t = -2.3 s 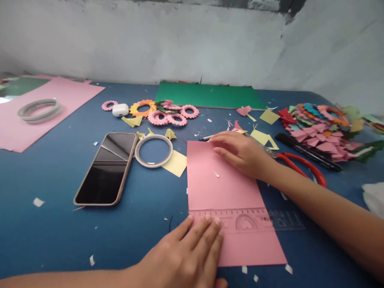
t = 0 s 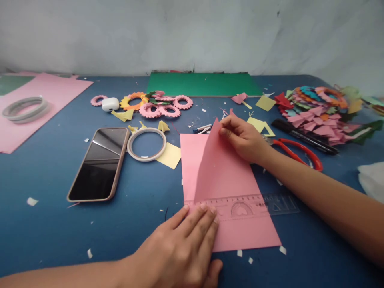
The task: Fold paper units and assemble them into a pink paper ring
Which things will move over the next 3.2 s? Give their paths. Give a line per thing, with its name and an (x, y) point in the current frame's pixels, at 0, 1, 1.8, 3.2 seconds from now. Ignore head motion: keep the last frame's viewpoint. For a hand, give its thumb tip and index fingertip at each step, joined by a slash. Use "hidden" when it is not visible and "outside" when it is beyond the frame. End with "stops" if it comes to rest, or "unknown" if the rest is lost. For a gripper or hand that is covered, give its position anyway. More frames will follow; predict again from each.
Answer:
pink paper sheet: (227, 186) (219, 187) (220, 188) (219, 191)
left hand: (218, 256)/(222, 221) (213, 242)/(221, 222) stops
right hand: (219, 131)/(220, 135) (272, 156)/(274, 147) (266, 149)/(262, 142) (241, 116)/(243, 118)

